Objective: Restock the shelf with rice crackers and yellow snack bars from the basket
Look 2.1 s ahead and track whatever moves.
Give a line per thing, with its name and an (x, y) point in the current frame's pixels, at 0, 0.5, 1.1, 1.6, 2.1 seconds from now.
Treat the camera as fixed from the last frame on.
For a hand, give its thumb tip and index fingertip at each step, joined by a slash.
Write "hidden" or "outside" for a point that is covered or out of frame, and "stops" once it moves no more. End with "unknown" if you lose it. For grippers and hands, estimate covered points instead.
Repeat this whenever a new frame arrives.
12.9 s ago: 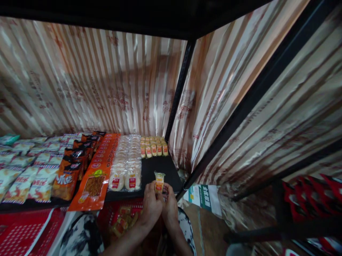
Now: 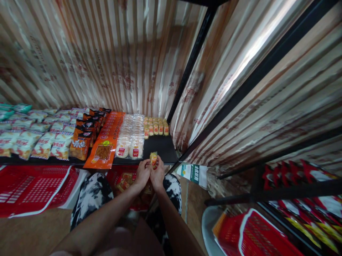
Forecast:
yellow snack bar with red label: (154, 159) (154, 154) (154, 150) (156, 146) (155, 142)
left hand: (149, 165)/(151, 161) (151, 158)/(153, 155) (153, 154)/(154, 151) (154, 151)/(155, 148) unknown
right hand: (152, 164)/(157, 156) (153, 159)/(156, 151) (154, 156)/(157, 149) (157, 153)/(158, 147) (156, 149)/(157, 142)

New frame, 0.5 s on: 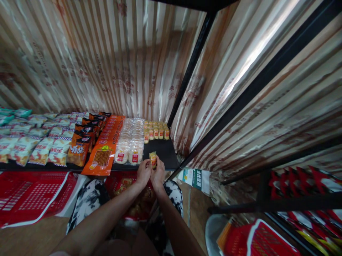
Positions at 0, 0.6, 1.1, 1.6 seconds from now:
yellow snack bar with red label: (153, 159) (154, 155) (156, 151) (155, 146)
left hand: (151, 164)/(152, 161) (152, 160)/(154, 156) (154, 156)/(155, 153) unknown
right hand: (153, 165)/(155, 156) (154, 161)/(157, 154) (157, 158)/(158, 152) (156, 154)/(157, 147)

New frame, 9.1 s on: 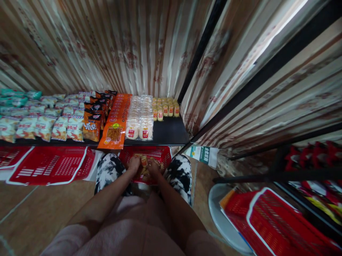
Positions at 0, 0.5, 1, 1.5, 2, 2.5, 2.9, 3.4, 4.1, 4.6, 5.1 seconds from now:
yellow snack bar with red label: hidden (147, 158) (152, 158) (157, 155) (162, 152) (166, 145) (169, 139) (171, 130) (171, 126) (171, 122) (170, 117)

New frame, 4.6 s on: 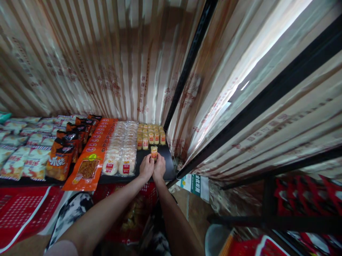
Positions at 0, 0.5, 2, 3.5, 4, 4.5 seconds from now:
yellow snack bar with red label: (154, 153) (154, 147) (152, 143) stops
left hand: (152, 159)/(153, 155) (152, 154)/(153, 151) (149, 153)/(151, 148) (140, 192)/(145, 186) (128, 207)/(131, 203) (115, 209)/(116, 208)
right hand: (154, 160)/(156, 154) (155, 154)/(157, 148) (153, 148)/(154, 141) unknown

